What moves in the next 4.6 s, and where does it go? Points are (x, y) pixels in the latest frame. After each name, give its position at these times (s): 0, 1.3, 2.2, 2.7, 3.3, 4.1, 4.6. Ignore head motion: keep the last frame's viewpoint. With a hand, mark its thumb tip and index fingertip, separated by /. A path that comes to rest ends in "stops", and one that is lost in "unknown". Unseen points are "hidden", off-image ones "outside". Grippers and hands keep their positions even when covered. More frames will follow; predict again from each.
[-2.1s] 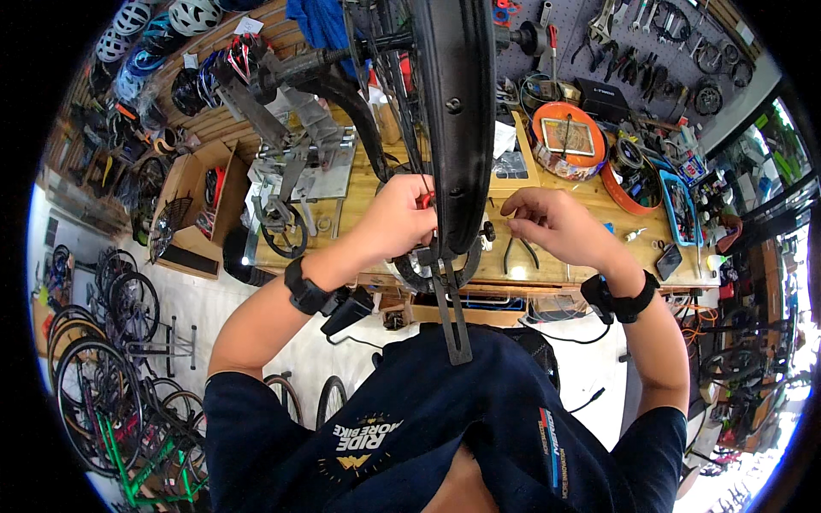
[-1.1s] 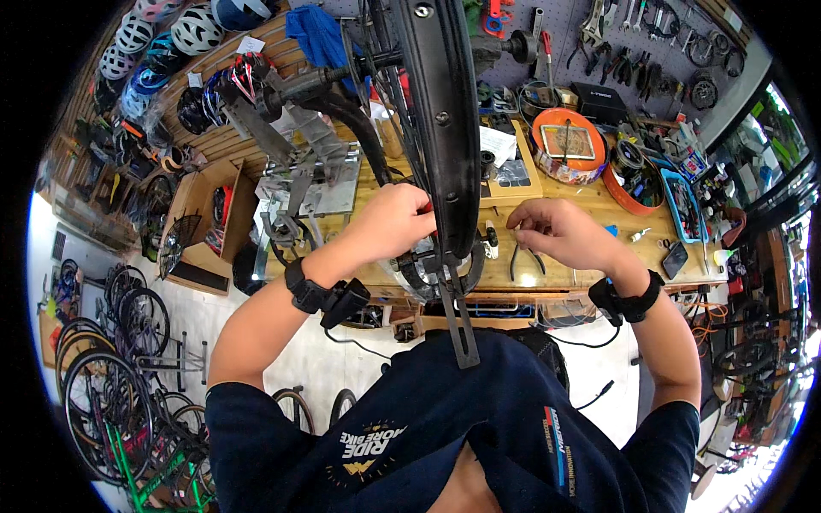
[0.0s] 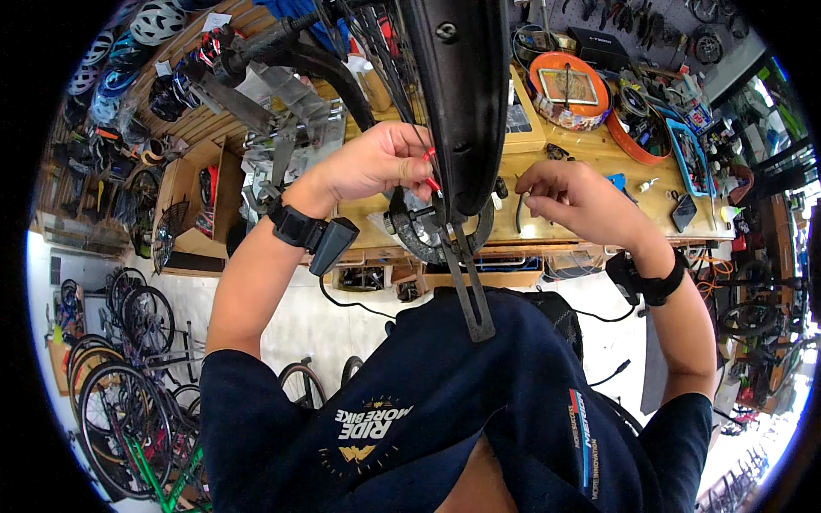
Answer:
black bicycle wheel: (452, 96) (314, 93) (340, 64) (347, 58) (443, 79) (447, 75) (460, 75)
left hand: (430, 163)/(440, 165) (401, 179)/(406, 179) (456, 211)/(447, 180) (450, 216)/(446, 183) (463, 180)/(440, 153) (456, 232)/(447, 201) (430, 58)/(432, 28)
right hand: (535, 202)/(529, 193) (409, 177)/(437, 170) (418, 193)/(432, 193) (425, 195)/(422, 201) (427, 164)/(422, 163) (435, 162)/(426, 162) (438, 137)/(442, 150)

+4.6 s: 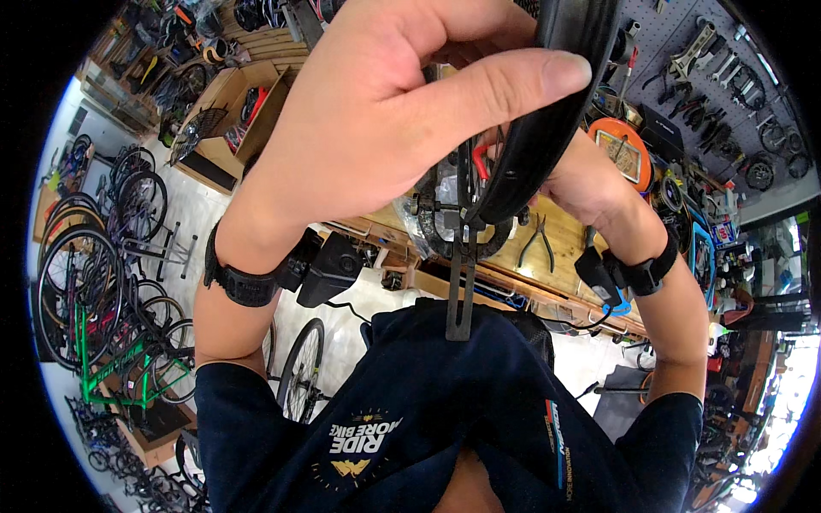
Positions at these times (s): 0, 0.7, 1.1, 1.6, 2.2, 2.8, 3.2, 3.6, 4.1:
black bicycle wheel: (539, 103) (484, 41) (446, 13) (481, 25) (498, 29) (505, 23) (503, 18) (504, 15) (572, 52)
red spoke wrench: (481, 160) hidden hidden (494, 190) (486, 187) (478, 184) (492, 191) (486, 181) (506, 172)
left hand: (534, 78)/(541, 56) (571, 130)/(540, 114) (559, 156)/(540, 136) (493, 143)/(469, 115) (499, 149)/(484, 133) (503, 151)/(481, 134) (499, 153)/(474, 126) (504, 146)/(487, 140) (494, 152)/(487, 136)
right hand: (494, 147)/(492, 159) (548, 119)/(518, 100) (585, 115)/(558, 110) (500, 177)/(498, 166) (463, 172)/(476, 156) (488, 167)/(471, 169) (479, 178)/(485, 184) (483, 167)/(480, 179) (468, 182)/(467, 158)

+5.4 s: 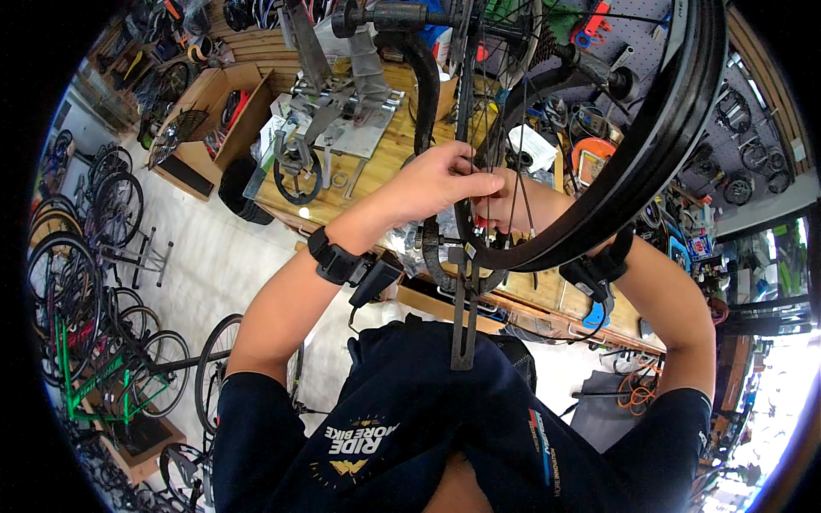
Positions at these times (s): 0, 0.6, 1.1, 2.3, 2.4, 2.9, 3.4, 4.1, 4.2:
black bicycle wheel: (571, 109) (553, 145) (553, 145) (553, 145) (553, 145) (553, 145) (565, 144) (566, 128) (560, 124)
red spoke wrench: (486, 215) (475, 211) (475, 214) (479, 199) (477, 197) (481, 200) (487, 204) (472, 197) (468, 200)
left hand: (493, 182)/(479, 159) (468, 184)/(458, 182) (498, 206)/(466, 210) (503, 216)/(469, 209) (503, 212)/(471, 206) (486, 225)/(484, 221) (491, 148)/(498, 92) (536, 253)/(563, 134) (534, 257)/(564, 142)
right hand: (483, 210)/(479, 211) (483, 214)/(480, 222) (510, 213)/(508, 213) (531, 239)/(527, 236) (522, 230)/(522, 231) (468, 214)/(468, 200) (468, 217)/(470, 200) (477, 197)/(479, 210) (473, 197)/(473, 210)

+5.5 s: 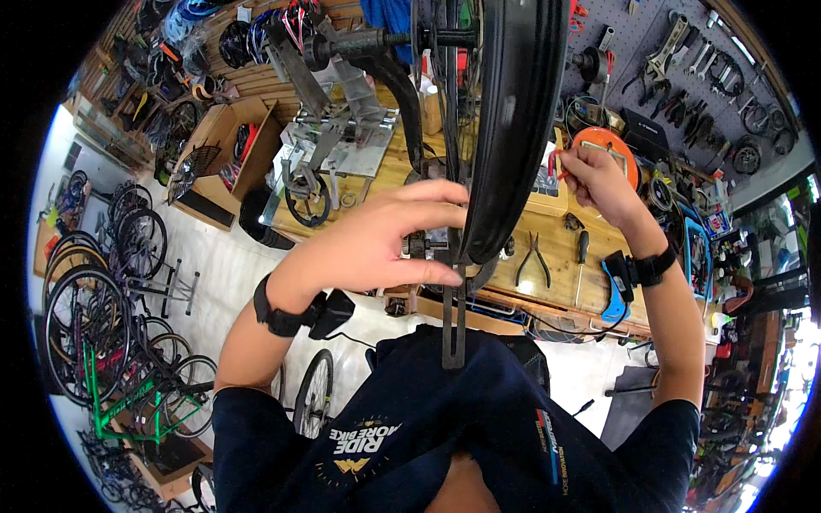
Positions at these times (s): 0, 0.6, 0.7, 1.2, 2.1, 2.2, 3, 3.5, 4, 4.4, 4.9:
black bicycle wheel: (500, 115) (499, 122) (503, 123) (505, 123) (530, 74) (529, 71) (529, 80) (547, 75) (531, 71) (524, 72) (529, 65)
red spoke wrench: (554, 164) (536, 214) (535, 215) (535, 223) (548, 224) (549, 224) (548, 240) (500, 208) (481, 209) (470, 215) (468, 211)
left hand: (446, 279)/(476, 220) (405, 184)/(451, 103) (420, 222)/(487, 170) (407, 149)/(434, 153) (478, 191)/(470, 183) (478, 179)/(476, 182) (483, 181)/(476, 175) (483, 176)/(470, 181) (488, 167)/(469, 183) (486, 164)/(466, 185) (482, 165)/(474, 183)
right hand: (560, 156)/(563, 174) (540, 208)/(548, 220) (536, 210)/(546, 222) (537, 217)/(544, 230) (554, 223)/(558, 232) (557, 224)/(562, 236) (557, 235)/(556, 245) (500, 199)/(501, 204) (484, 194)/(477, 195) (476, 199)/(465, 201) (474, 210)/(460, 205)

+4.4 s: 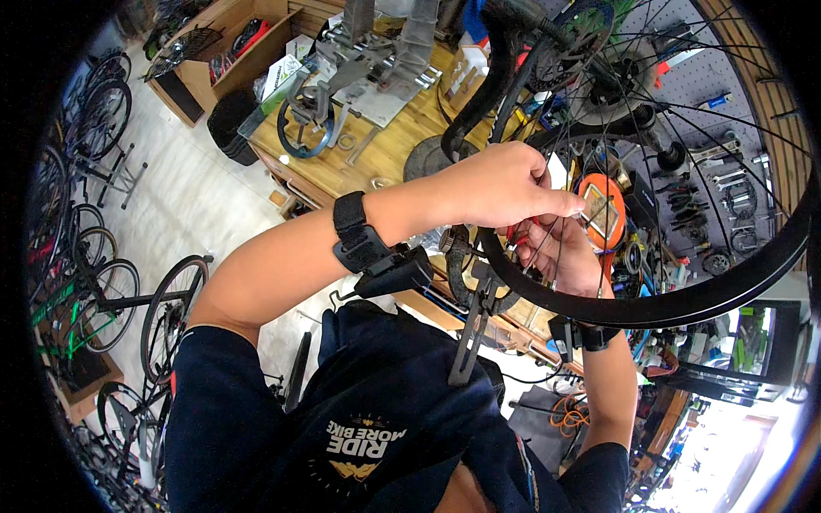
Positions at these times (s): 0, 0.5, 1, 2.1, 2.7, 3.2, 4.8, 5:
red spoke wrench: (518, 235) (518, 230) (517, 229) (516, 233) (522, 238) (535, 245) (523, 238) (527, 246)
left hand: (580, 210)/(537, 210) (570, 204)/(542, 209) (568, 201)/(540, 209) (562, 211)/(529, 191) (569, 211)/(534, 186) (558, 206)/(528, 182) stops
right hand: (534, 224)/(517, 217) (527, 234)/(509, 218) (536, 244)/(493, 220) (517, 230)/(518, 229) (534, 229)/(542, 230) (532, 234)/(529, 226) (527, 231)/(519, 221) (525, 230)/(518, 222)

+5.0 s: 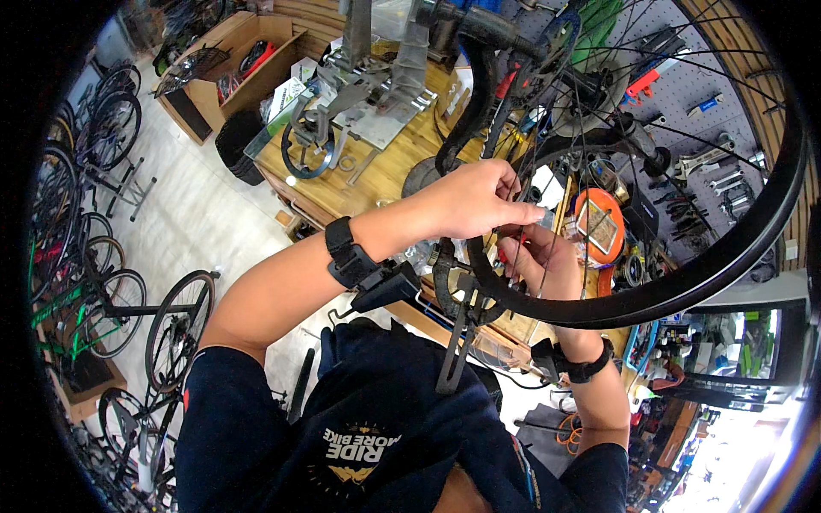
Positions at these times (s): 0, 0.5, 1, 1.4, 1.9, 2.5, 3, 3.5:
black bicycle wheel: (616, 135) (619, 135) (620, 143) (616, 143) (610, 158) (519, 123) (523, 108) (539, 119)
red spoke wrench: (512, 258) (519, 254) (506, 254) (512, 236) (508, 250) (499, 231) (495, 236) (514, 241)
left hand: (536, 218)/(512, 202) (538, 219)/(514, 205) (539, 217)/(508, 205) (534, 217)/(510, 200) (540, 205)/(519, 210) (518, 201)/(507, 190) stops
right hand: (509, 242)/(503, 236) (504, 246)/(502, 238) (503, 245)/(501, 243) (488, 236)/(490, 225) (514, 260)/(493, 242) (472, 241)/(472, 232) (471, 251)/(471, 234) (498, 249)/(478, 245)

